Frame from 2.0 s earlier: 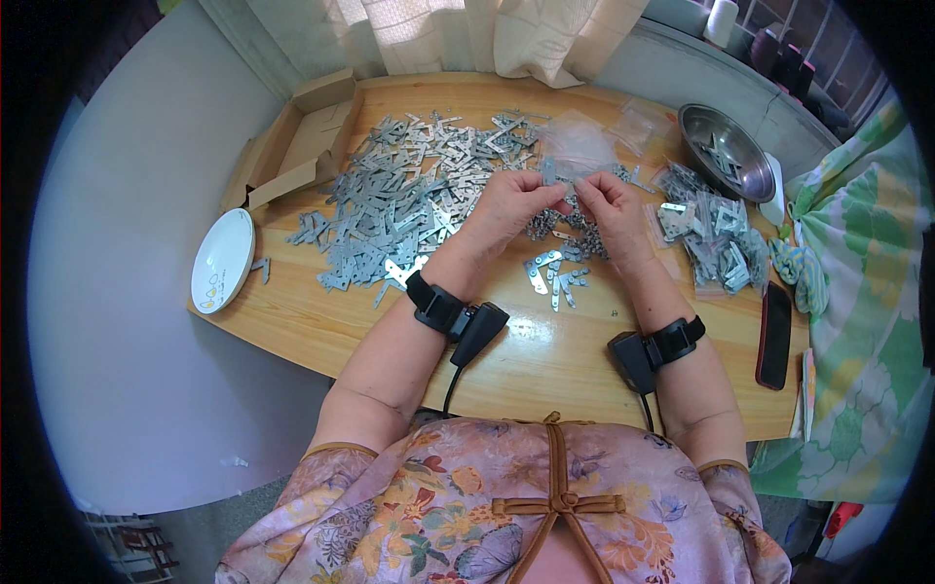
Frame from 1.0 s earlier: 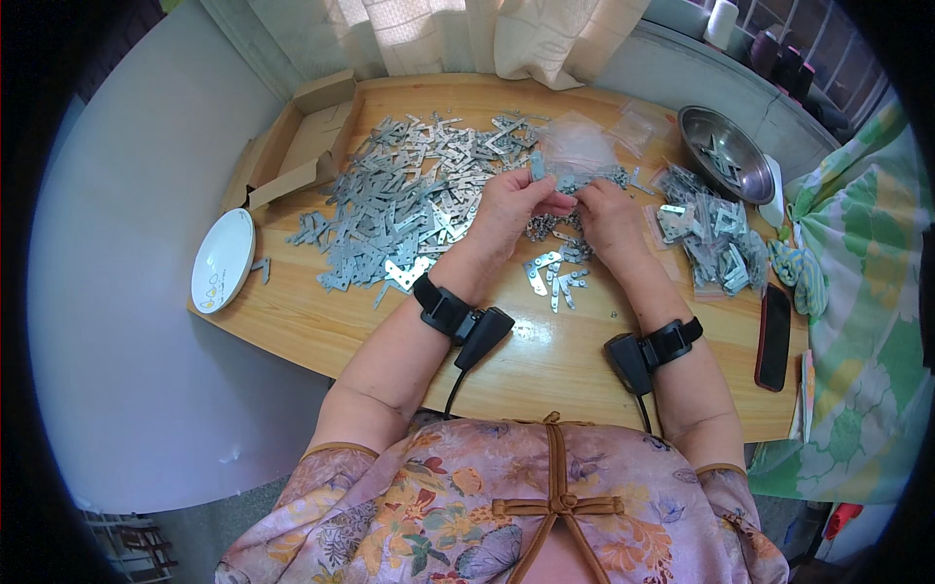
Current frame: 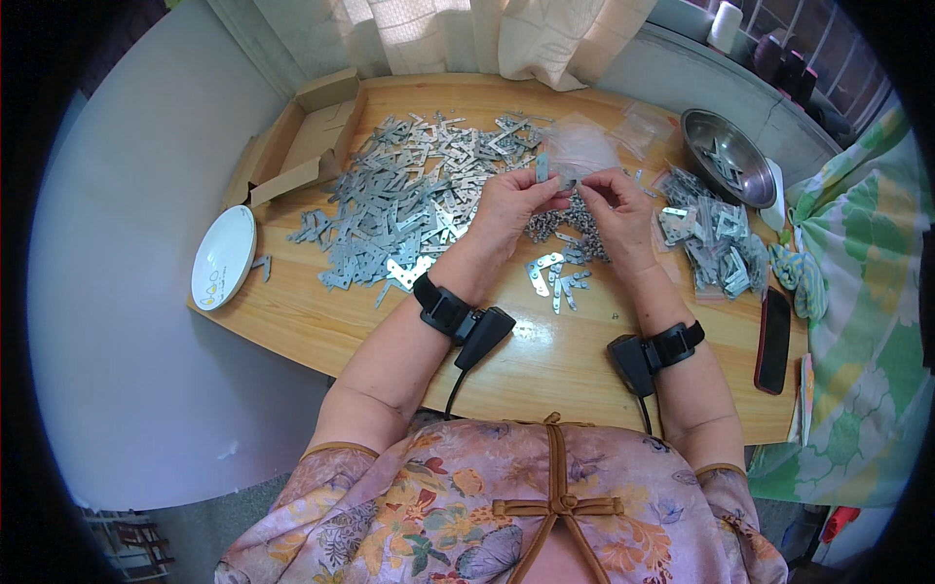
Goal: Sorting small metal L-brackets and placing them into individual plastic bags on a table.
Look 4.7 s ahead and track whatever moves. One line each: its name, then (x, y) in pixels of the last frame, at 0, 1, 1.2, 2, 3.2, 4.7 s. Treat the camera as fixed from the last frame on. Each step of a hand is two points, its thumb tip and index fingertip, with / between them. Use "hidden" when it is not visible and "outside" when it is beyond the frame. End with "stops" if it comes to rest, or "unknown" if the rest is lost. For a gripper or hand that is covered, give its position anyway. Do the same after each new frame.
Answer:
flat metal L-bracket: (548, 175) (554, 177) (554, 177) (556, 173) (552, 175) (573, 200)
right hand: (584, 189)/(587, 184) (579, 193)/(586, 192) (579, 192)/(586, 192) (577, 190)/(580, 187) (567, 203)/(565, 199) (582, 187)/(585, 181)

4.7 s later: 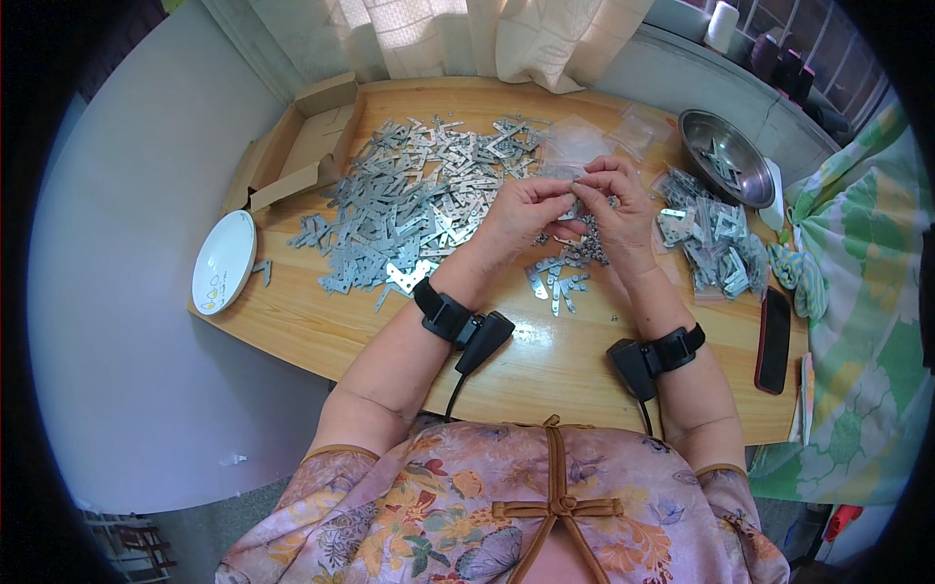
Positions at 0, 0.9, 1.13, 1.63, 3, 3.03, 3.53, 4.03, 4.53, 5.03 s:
flat metal L-bracket: (571, 203) (576, 188) (580, 185) (586, 184) (587, 197) (587, 196) (586, 192) (583, 191) stops
left hand: (572, 197)/(584, 190) (571, 201)/(578, 183) (573, 198)/(579, 182) (574, 199)/(579, 181) (590, 218)/(589, 186) (590, 218)/(589, 186) (591, 214)/(590, 185) (586, 209)/(586, 183) (572, 201)/(577, 185) (573, 206)/(576, 187)

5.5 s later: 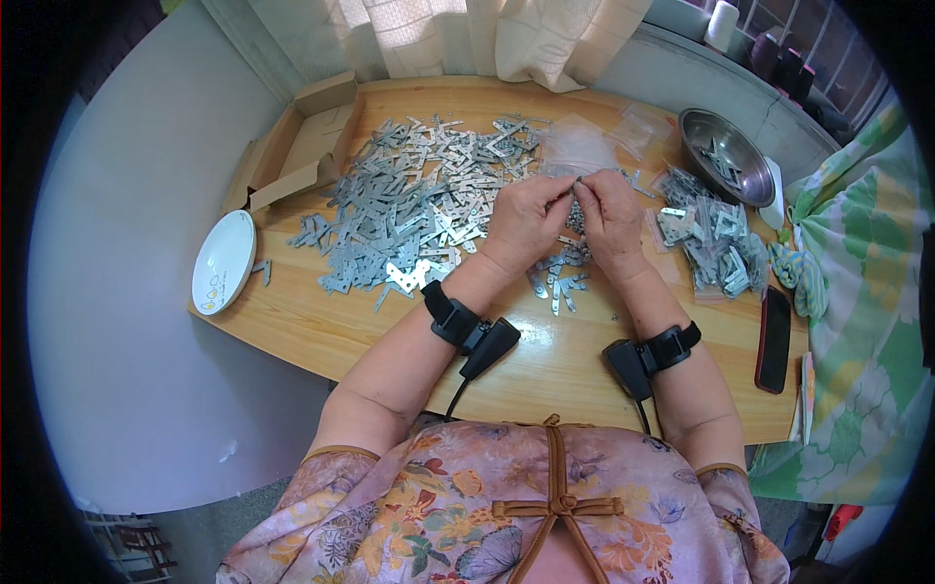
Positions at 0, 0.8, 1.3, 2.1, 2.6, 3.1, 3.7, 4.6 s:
flat metal L-bracket: (576, 187) (576, 194) (585, 181) (574, 182) (581, 186) (581, 188) (583, 190) (559, 250)
left hand: (568, 197)/(573, 180) (577, 210)/(583, 181) (577, 198)/(582, 182) (567, 197)/(579, 177) (574, 205)/(587, 185) (574, 204)/(585, 186) (584, 210)/(591, 190) (580, 232)/(566, 243)
right hand: (580, 189)/(585, 189) (584, 189)/(589, 192) (589, 183)/(594, 182) (587, 174)/(587, 183) (586, 187)/(594, 188) (590, 186)/(593, 195) (595, 185)/(598, 199) (597, 188)/(597, 205)

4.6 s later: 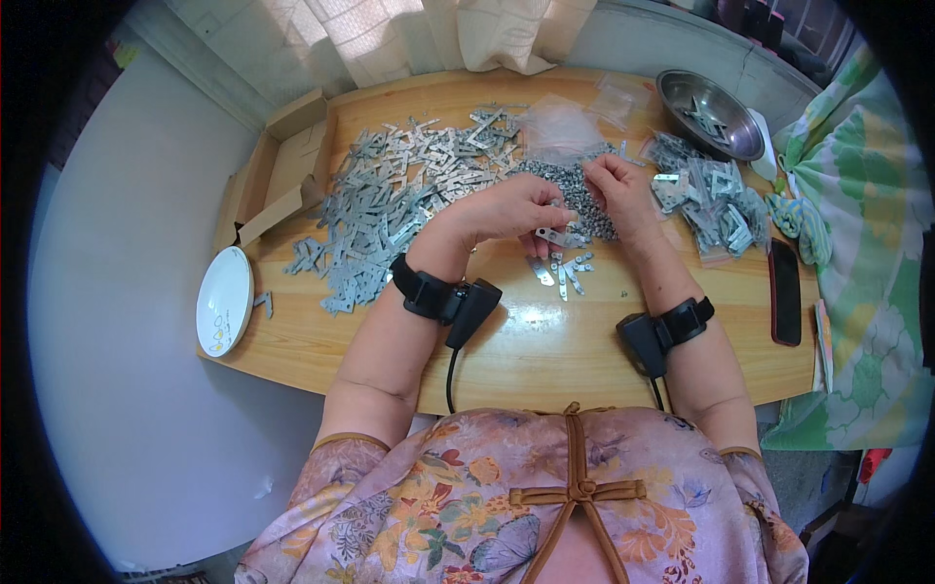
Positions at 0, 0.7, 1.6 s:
left hand: (575, 214)/(563, 227) (543, 242)/(545, 225) (541, 261)/(544, 248)
right hand: (586, 166)/(588, 183) (588, 166)/(591, 181) (591, 228)/(586, 220)

